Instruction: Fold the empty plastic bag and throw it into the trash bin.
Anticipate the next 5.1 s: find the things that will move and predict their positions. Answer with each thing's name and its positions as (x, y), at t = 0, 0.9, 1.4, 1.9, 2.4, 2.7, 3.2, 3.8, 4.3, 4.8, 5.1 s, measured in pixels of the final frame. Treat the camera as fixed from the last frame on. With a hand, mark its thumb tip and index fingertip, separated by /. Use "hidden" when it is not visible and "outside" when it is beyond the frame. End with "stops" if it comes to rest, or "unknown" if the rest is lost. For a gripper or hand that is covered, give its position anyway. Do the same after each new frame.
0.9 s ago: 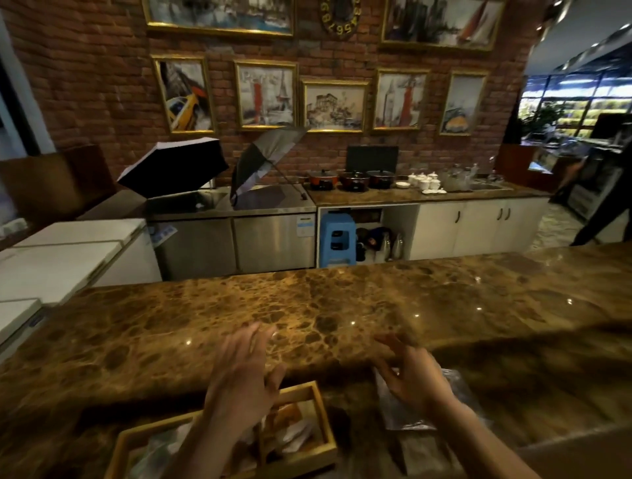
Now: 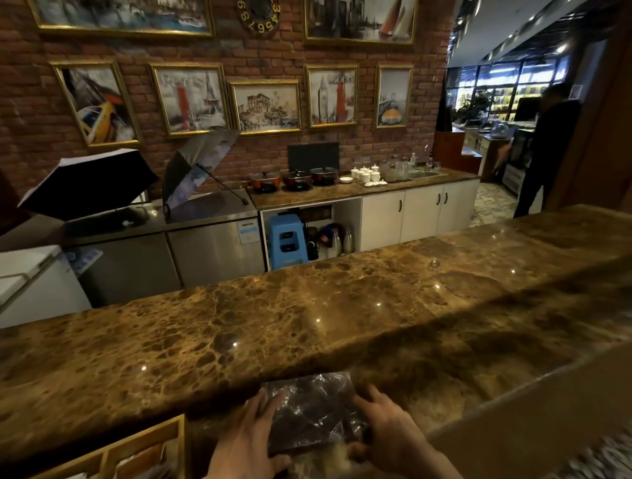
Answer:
clear plastic bag: (312, 410) (301, 337) (292, 202) (215, 157) outside hidden hidden hidden hidden hidden hidden
left hand: (297, 449)/(280, 377) (277, 360)/(280, 321) (258, 231)/(257, 184) (179, 190)/(171, 142) outside unknown
right hand: (349, 446)/(343, 391) (348, 341)/(337, 333) (347, 215)/(341, 208) (291, 181)/(284, 173) outside outside unknown

